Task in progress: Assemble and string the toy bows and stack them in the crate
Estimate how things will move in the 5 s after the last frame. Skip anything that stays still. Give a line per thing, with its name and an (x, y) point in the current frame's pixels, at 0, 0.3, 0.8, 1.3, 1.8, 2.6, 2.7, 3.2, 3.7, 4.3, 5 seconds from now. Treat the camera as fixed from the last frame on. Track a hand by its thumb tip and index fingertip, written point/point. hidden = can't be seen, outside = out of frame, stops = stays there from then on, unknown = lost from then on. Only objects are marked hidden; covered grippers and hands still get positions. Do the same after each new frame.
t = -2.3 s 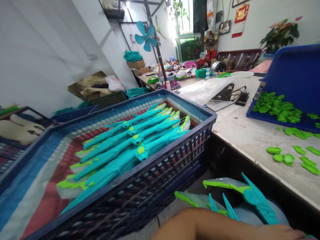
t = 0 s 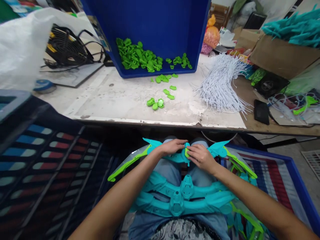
teal and green toy bow: (184, 155) (185, 155) (183, 156) (186, 154) (187, 151) (187, 154) (187, 154) (190, 151) (185, 152) (186, 151) (182, 150)
green plastic cap: (171, 97) (171, 97) (171, 97) (169, 96) (188, 113) (190, 153) (189, 154) (188, 155) (185, 148) (186, 149) (183, 148)
white bow string: hidden hidden hidden hidden hidden hidden hidden hidden (244, 112) (259, 145) (247, 147)
left hand: (186, 146)/(189, 142) (189, 149)/(189, 144) (187, 150)/(187, 145) (185, 163)/(190, 150) (188, 153)/(187, 148) (191, 146)/(191, 149) (191, 148)/(190, 149) (190, 152)/(187, 148) (176, 155)/(191, 153) (192, 160)/(197, 152) (242, 167)/(245, 168)
right hand: (188, 156)/(184, 154) (187, 155)/(186, 147) (186, 159)/(185, 144) (171, 99)/(170, 97) (188, 108)/(187, 107) (189, 158)/(187, 153) (189, 157)/(188, 153) (185, 159)/(189, 140) (241, 116)/(238, 117) (263, 166)/(261, 165) (258, 168)/(254, 168)

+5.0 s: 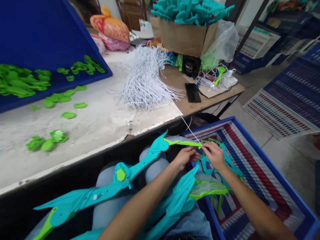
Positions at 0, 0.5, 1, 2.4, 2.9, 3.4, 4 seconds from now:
teal and green toy bow: (122, 177) (122, 177) (127, 178) (101, 198) (99, 200) (99, 199) (98, 202)
white bow string: (191, 131) (188, 132) (156, 157) (47, 237) (49, 232) (55, 231) outside
left hand: (196, 151)/(198, 150) (203, 148)/(203, 152) (99, 173)/(99, 177) outside outside outside outside
right hand: (203, 147)/(201, 148) (201, 147)/(199, 147) (200, 150)/(205, 135) (117, 186)/(106, 179) (116, 187)/(107, 179) (115, 188)/(106, 180) (118, 191)/(110, 182)

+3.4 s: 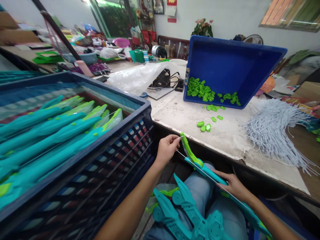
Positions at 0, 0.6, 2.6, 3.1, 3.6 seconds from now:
teal and green toy bow: (222, 185) (223, 187) hidden hidden (174, 173)
left hand: (181, 137)/(181, 140) (185, 140)/(181, 138) (169, 156)/(169, 158) (171, 155)/(167, 155) (172, 156)/(173, 155)

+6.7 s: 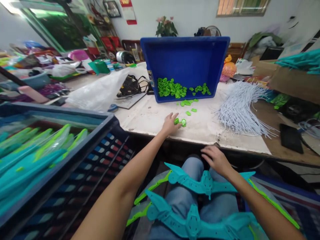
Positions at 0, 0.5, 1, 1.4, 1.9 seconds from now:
teal and green toy bow: (206, 185) (206, 185) (206, 185) (208, 183) (208, 176)
small bunch of green caps: (179, 122) (189, 126) (187, 123) stops
green plastic cap: hidden (192, 125) (206, 131) (207, 131) (219, 148)
left hand: (180, 124)/(177, 115) (187, 128)/(192, 119) (185, 126)/(188, 118) (209, 190)/(209, 169) (207, 181)/(209, 172)
right hand: (201, 154)/(198, 151) (194, 126)/(190, 123) (212, 131)/(207, 131) (205, 133)/(207, 132) (218, 151)/(217, 147)

